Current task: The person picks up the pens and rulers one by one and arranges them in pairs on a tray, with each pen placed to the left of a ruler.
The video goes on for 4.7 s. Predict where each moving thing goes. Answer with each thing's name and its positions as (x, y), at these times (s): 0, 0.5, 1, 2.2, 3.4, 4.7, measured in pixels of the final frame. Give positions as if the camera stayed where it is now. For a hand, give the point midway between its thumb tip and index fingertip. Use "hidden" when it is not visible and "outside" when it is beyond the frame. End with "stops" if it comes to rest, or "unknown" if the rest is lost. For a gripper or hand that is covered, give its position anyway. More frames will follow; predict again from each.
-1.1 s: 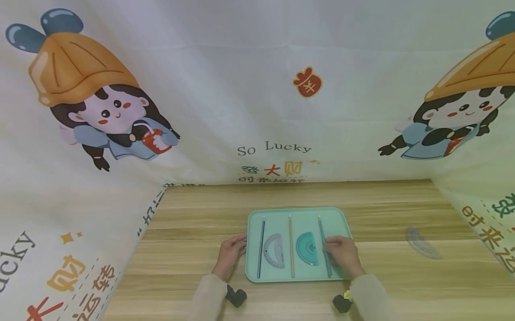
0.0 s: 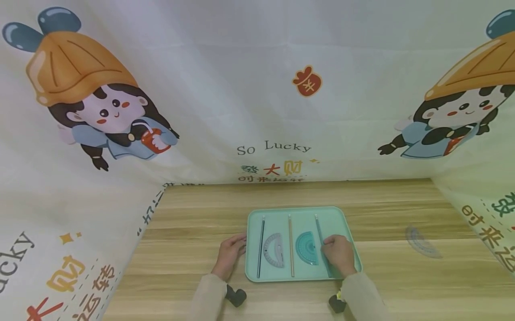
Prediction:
clear bluish protractor: (421, 243) (421, 243) (421, 243) (421, 243) (416, 240) (387, 247)
right hand: (315, 240) (318, 239) (332, 235) (385, 235) (396, 233) (372, 239)

